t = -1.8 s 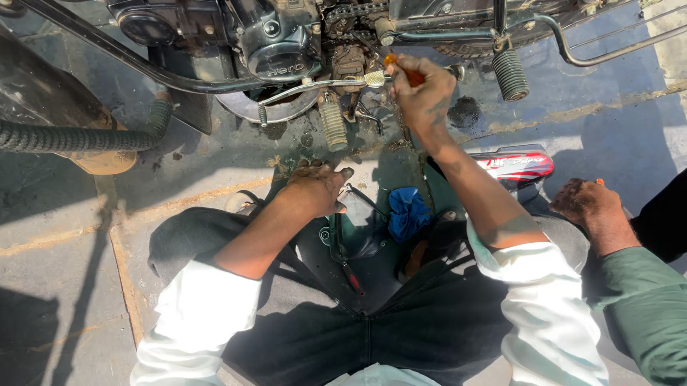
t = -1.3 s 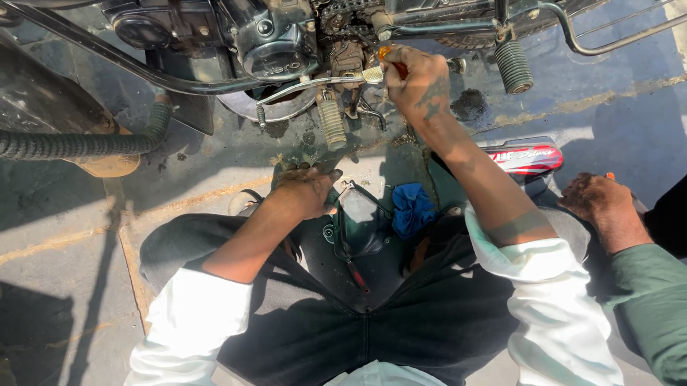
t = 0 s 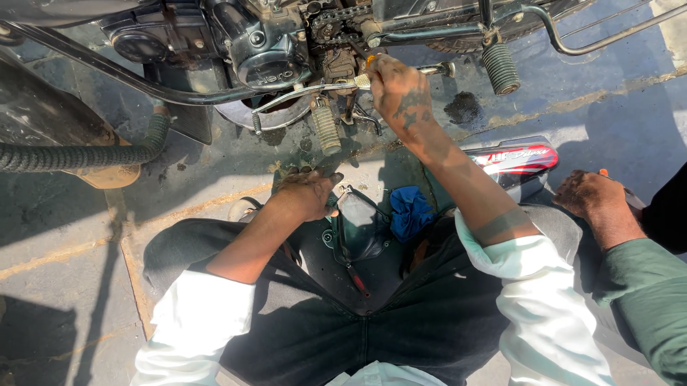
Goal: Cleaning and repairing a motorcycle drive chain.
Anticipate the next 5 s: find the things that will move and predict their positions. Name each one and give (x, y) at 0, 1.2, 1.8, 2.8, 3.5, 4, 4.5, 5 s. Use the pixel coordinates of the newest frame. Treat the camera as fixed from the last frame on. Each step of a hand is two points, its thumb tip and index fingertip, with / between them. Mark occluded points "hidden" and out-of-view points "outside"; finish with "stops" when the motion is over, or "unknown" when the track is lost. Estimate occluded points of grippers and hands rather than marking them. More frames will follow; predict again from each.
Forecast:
orange-handled screwdriver: (370, 59) (398, 32) (366, 68) (354, 75) (353, 72) (361, 76) (361, 72) (386, 107)
left hand: (334, 216)/(337, 175) (333, 210)/(337, 171) (364, 79)/(365, 81) (357, 85)/(364, 78) (358, 86)/(367, 80) (365, 92)/(366, 75) (367, 87)/(364, 70) (384, 122)/(383, 112)
right hand: (373, 72)/(375, 69) (407, 40)/(415, 28) (370, 91)/(371, 77) (359, 105)/(362, 71) (362, 104)/(361, 80) (362, 104)/(366, 81) (368, 99)/(367, 81) (379, 153)/(382, 126)

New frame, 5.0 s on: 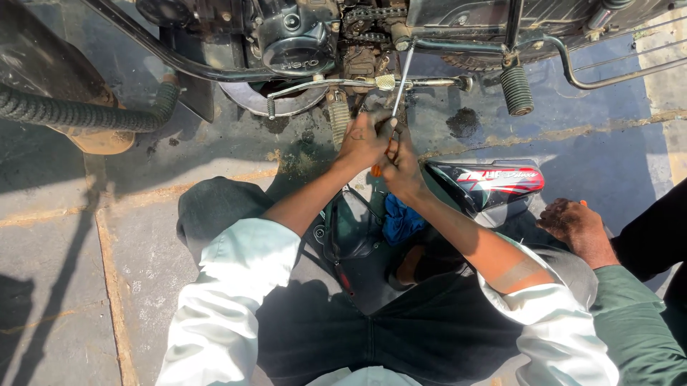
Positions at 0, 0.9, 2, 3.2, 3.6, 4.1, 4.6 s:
orange-handled screwdriver: (395, 109) (351, 130) (387, 148) (359, 131) (364, 130) (372, 125) (365, 121)
blue cloth: (401, 219) (389, 215) (332, 202) stops
left hand: (392, 123)/(392, 114) (346, 142)/(349, 143) (360, 172)/(353, 154) (338, 203)/(351, 187) (330, 210)/(346, 188) (339, 203)/(351, 183) (334, 214)/(356, 186)
right hand: (380, 153)/(387, 128) (395, 236)/(394, 223) (384, 157)/(385, 145) (365, 127)/(360, 130) (355, 146)/(360, 136) (375, 145)/(375, 125) (371, 143)/(369, 123)

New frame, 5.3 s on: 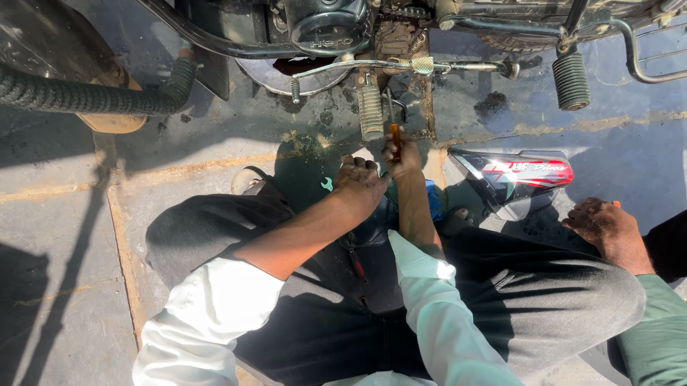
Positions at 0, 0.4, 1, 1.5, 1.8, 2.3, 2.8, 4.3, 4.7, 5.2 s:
orange-handled screwdriver: (393, 121) (405, 101) (406, 117) (429, 186) (446, 159) (467, 148) (441, 185) (424, 189) (433, 170) (434, 172)
blue cloth: (433, 199) (433, 199) (433, 199) (433, 199) (415, 207) (430, 167) (451, 204) (420, 168) (366, 119) (411, 151)
left hand: (372, 192)/(386, 174) (371, 194)/(389, 175) (371, 195)/(384, 179) (371, 209)/(388, 184) (377, 197)/(388, 182) (423, 179)/(414, 174) (405, 153)/(421, 132) (414, 137)/(409, 117) (350, 92)/(363, 95) (384, 116)/(410, 116)
right hand: (398, 127)/(393, 123) (405, 119)/(408, 101) (408, 121)/(412, 117) (414, 201)/(423, 201) (438, 178)/(437, 179) (471, 156)/(459, 140) (439, 176)/(432, 164) (420, 188)/(417, 187) (435, 184)/(435, 179) (433, 180)/(433, 179)

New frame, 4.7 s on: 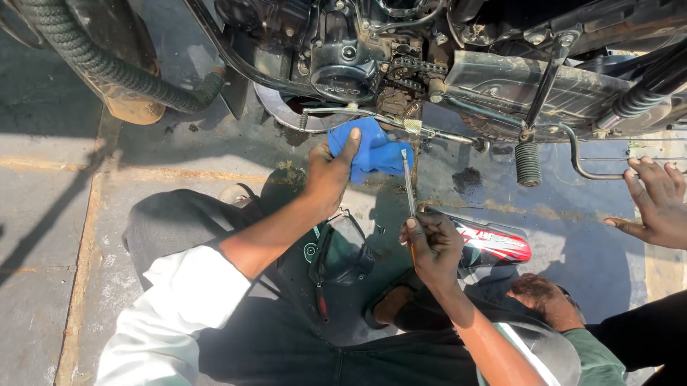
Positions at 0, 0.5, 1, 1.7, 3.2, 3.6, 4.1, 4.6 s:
orange-handled screwdriver: (412, 212) (413, 222) (417, 222) (427, 163) (415, 86) (418, 92) hidden hidden
blue cloth: (368, 150) (397, 180) (382, 181) (343, 259) stops
left hand: (357, 132)/(366, 138) (381, 155)/(401, 162) (393, 151)/(388, 155) (404, 126)/(407, 121) (411, 97)/(397, 55) (403, 112)/(396, 64) (403, 79)/(410, 89) (404, 74)/(416, 95)
right hand: (412, 224)/(412, 220) (410, 222)/(411, 221) (418, 230)/(422, 232) (410, 171)/(420, 148) (409, 140)/(414, 133) (409, 150)/(416, 139) (405, 127)/(405, 142) (399, 133)/(406, 139)

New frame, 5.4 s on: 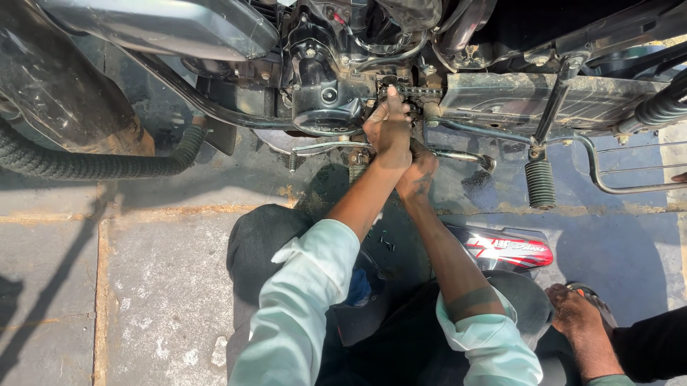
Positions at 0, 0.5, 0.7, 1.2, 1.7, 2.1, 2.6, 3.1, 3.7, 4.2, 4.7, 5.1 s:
orange-handled screwdriver: hidden hidden (425, 137) (459, 151) (463, 243) (427, 293) (409, 290) (392, 290) stops
blue cloth: (359, 285) (359, 285) (359, 285) (359, 285) (359, 285) (359, 285) (359, 285) (342, 279) (398, 273) (394, 302) (397, 295) (390, 311)
small black ring-shaped part: hidden hidden hidden hidden (390, 168) (373, 216) (369, 239) (369, 235) (372, 235) hidden hidden hidden
left hand: (394, 89)/(408, 102) (410, 102)/(411, 79) (392, 87)/(400, 66) (388, 89)/(399, 71) (400, 182)/(388, 155) (377, 234)/(372, 205) (371, 264)/(371, 230) (372, 259)/(370, 226) (375, 255)/(374, 226) (398, 269)/(402, 248) (393, 268)/(401, 252) (410, 279)/(413, 228)
right hand: (396, 147)/(398, 146) (389, 148)/(397, 153) (398, 130)/(396, 148) (398, 133)/(394, 144) (413, 206)/(412, 210) (414, 267)/(413, 266) (409, 251)/(415, 245) (352, 261)/(366, 260) (419, 237)/(429, 224) (427, 246)/(421, 238) (397, 263)/(394, 244) (409, 254)/(411, 252)

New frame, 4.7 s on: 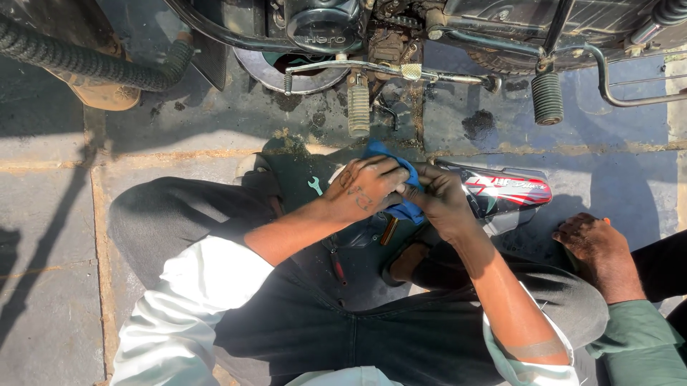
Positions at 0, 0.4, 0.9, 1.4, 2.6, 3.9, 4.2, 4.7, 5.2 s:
blue cloth: (399, 184) (391, 201) (382, 203) (387, 190) (374, 170) (402, 143) (431, 172) (439, 154) (431, 177)
small black ring-shaped part: hidden hidden hidden hidden (420, 176) (460, 152) (460, 158) (463, 160) (456, 155)
left hand: (394, 196)/(403, 178) (413, 202)/(415, 151) (404, 167)/(388, 189) (405, 170)/(408, 162) (361, 125)/(375, 139) (345, 119)/(353, 127) (426, 193)/(414, 149) (417, 165)/(427, 149) (425, 187)/(425, 185)
right hand: (399, 189)/(396, 171) (412, 180)/(413, 179) (411, 199)/(417, 184) (419, 169)/(415, 153) (414, 187)/(419, 167) (463, 162)/(460, 150) (469, 161)/(456, 154) (460, 170)/(463, 158) (446, 164)/(459, 145)

